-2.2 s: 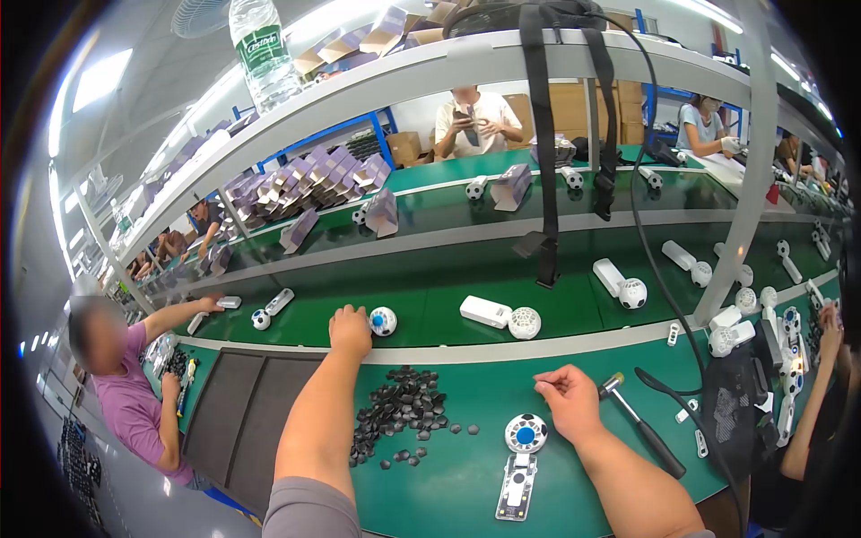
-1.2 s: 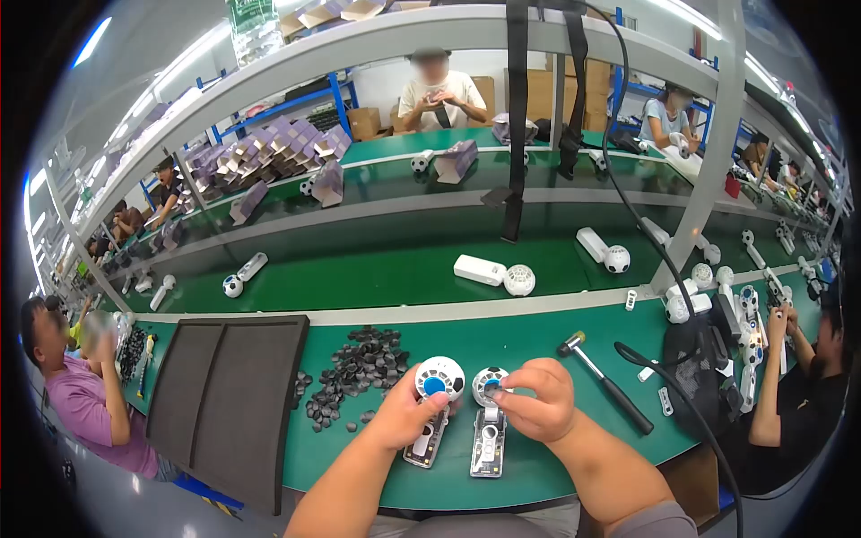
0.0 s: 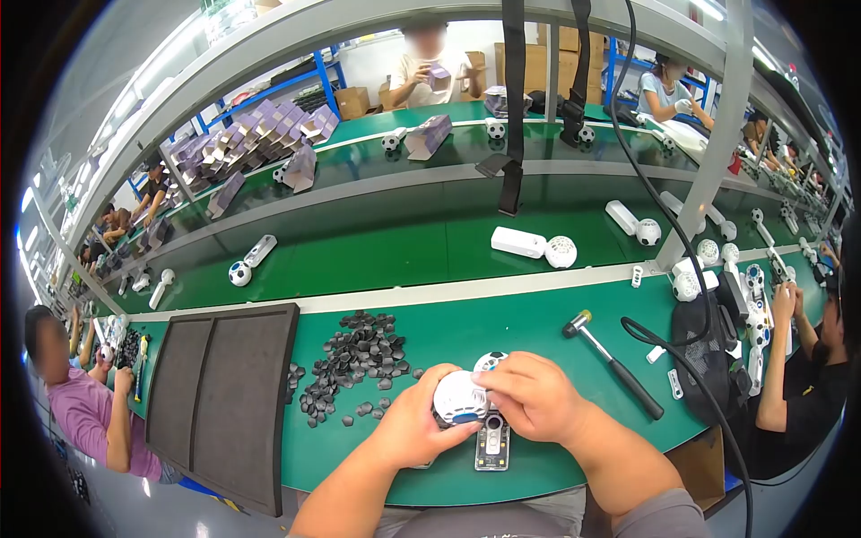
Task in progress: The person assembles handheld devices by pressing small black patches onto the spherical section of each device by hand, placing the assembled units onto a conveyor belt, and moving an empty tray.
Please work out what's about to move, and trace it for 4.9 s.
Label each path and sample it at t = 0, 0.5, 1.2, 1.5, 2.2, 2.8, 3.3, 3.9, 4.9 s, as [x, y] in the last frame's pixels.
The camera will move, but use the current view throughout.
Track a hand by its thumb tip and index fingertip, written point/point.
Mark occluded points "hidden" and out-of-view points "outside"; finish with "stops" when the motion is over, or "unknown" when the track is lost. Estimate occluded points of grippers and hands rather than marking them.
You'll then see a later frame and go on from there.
white soccer-ball handheld device: [455, 406] [460, 409] [449, 475] [458, 533] [281, 413] [372, 375] [396, 379] [407, 390] [436, 238]
small black patch: hidden hidden hidden hidden [467, 368] [448, 404] [451, 409] [447, 405] hidden
left hand: [475, 430]/[459, 373] [480, 426]/[458, 371] [479, 486]/[463, 434] outside/[483, 504] [384, 359]/[405, 343] [427, 399]/[429, 358] [441, 402]/[440, 373] [434, 397]/[436, 367] [436, 242]/[431, 251]
right hand: [487, 402]/[492, 396] [481, 399]/[484, 388] [434, 397]/[414, 372] [396, 377]/[401, 360] [472, 372]/[475, 366] [458, 409]/[458, 405] [457, 406]/[457, 393] [448, 412]/[452, 393] [494, 355]/[500, 333]

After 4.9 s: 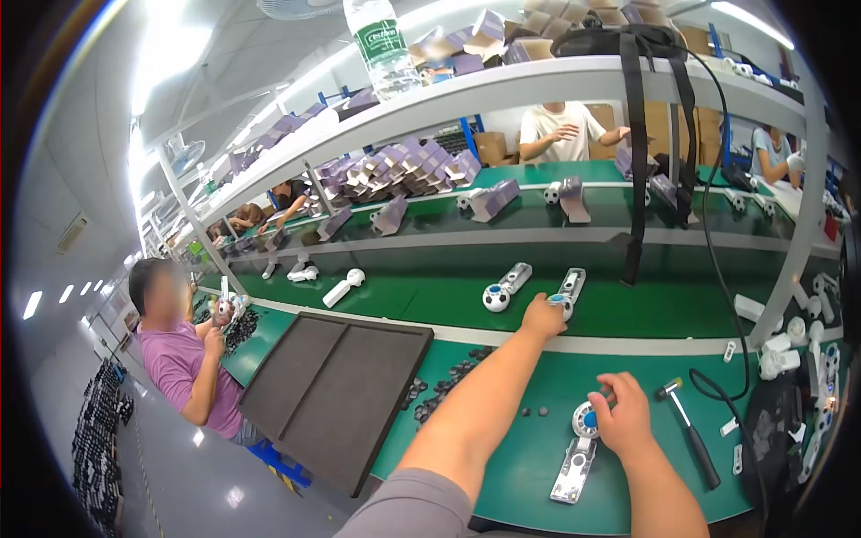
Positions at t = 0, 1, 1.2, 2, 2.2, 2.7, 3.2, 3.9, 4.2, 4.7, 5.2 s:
white soccer-ball handheld device: [566, 296] [654, 311] stops
white soccer-ball handheld device: [580, 448] [593, 443] [594, 442] [580, 425] [528, 433] [521, 445] [566, 421] [551, 417] [550, 367] [559, 370] [544, 363]
white soccer-ball handheld device: [504, 289] [568, 288] [569, 291] [598, 299] stops
small black patch: hidden hidden hidden hidden hidden [570, 408] [585, 417] [598, 395] [608, 387] [572, 410] hidden
left hand: [563, 298]/[557, 305] [544, 313]/[528, 289] [546, 310]/[531, 299] [558, 385]/[573, 382] [516, 390]/[538, 395] [536, 420]/[526, 399] [580, 406]/[575, 375] [558, 393]/[552, 374] [540, 379]/[554, 375] [557, 399]/[565, 376] [539, 387]/[551, 366]
right hand: [591, 401]/[600, 383] [581, 406]/[591, 398] [577, 412]/[586, 401] [574, 409]/[583, 381] [571, 401]/[573, 387] [572, 412]/[575, 407] [590, 418]/[594, 420] [598, 397]/[604, 398] [613, 388]/[619, 389] [571, 410]/[575, 392] [559, 402]/[559, 377]

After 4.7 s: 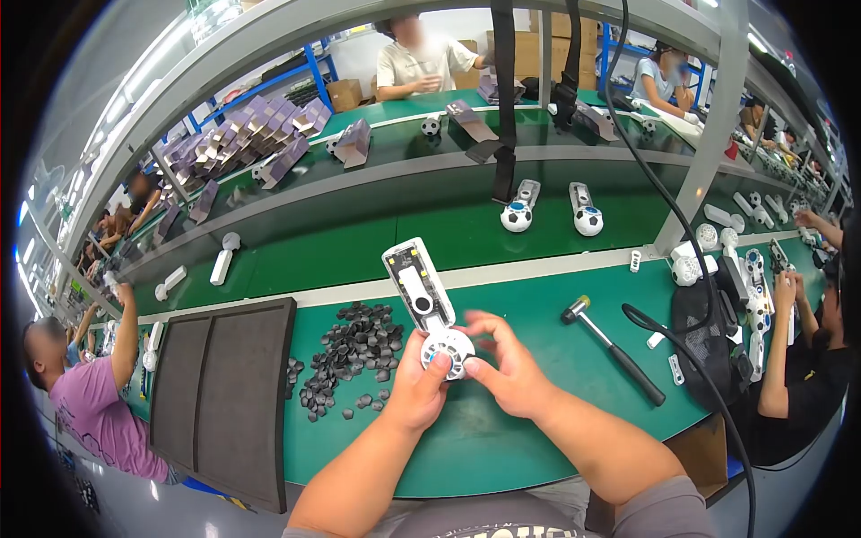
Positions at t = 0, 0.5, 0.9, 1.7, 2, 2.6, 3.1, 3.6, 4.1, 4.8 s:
white soccer-ball handheld device: [433, 320] [247, 377] [255, 328] [279, 337] [424, 321] [263, 384] [237, 328] [235, 335] [212, 352] [375, 371]
left hand: [444, 354]/[447, 321] [415, 345]/[425, 313] [349, 310]/[363, 295] [454, 366]/[453, 330] [465, 372]/[463, 337] [439, 343]/[426, 306] [354, 307]/[349, 289] [385, 312]/[372, 295] [406, 324]/[387, 298] [472, 392]/[469, 363]
right hand: [466, 361]/[465, 338] [448, 356]/[440, 324] [425, 377]/[426, 364] [474, 360]/[470, 342] [465, 360]/[467, 324] [440, 351]/[441, 343] [414, 403]/[416, 394] [433, 400]/[437, 393] [421, 392]/[422, 387] [475, 367]/[475, 362]

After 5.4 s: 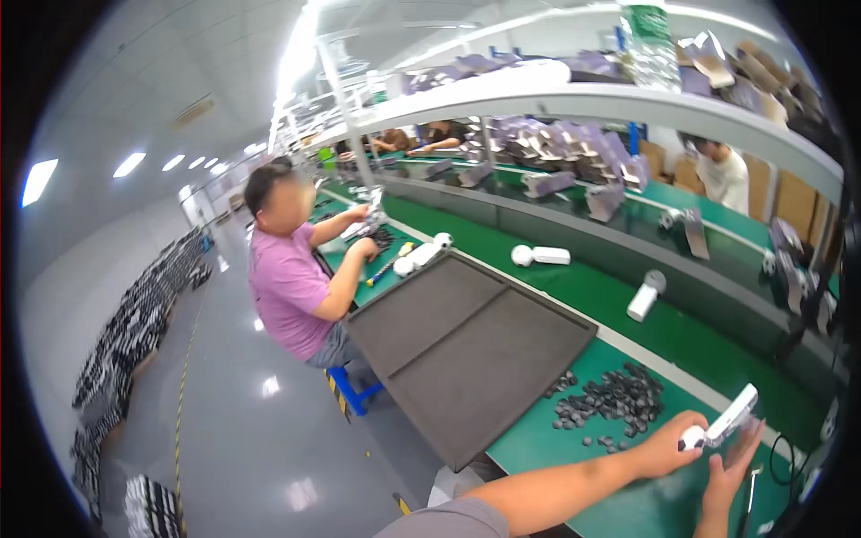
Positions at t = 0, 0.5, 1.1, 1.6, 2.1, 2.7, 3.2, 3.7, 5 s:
white soccer-ball handheld device: [713, 428] [691, 503] [736, 469] [810, 415] stops
large black tray: [465, 350] [465, 350] [465, 350] [465, 350] [471, 348] [497, 358] [594, 356] [747, 371] hidden
left hand: [696, 453]/[702, 431] [687, 482]/[705, 463] [695, 439]/[697, 442] [731, 402]/[724, 381] [528, 432]/[523, 404] [535, 476]/[528, 453] [440, 415]/[372, 375] [515, 526]/[561, 491] outside
right hand: [714, 455]/[755, 426] [698, 463]/[698, 441] [694, 449]/[687, 443] [687, 459]/[691, 443] [680, 467]/[681, 456] [635, 477]/[636, 449] [718, 472]/[730, 421] unknown

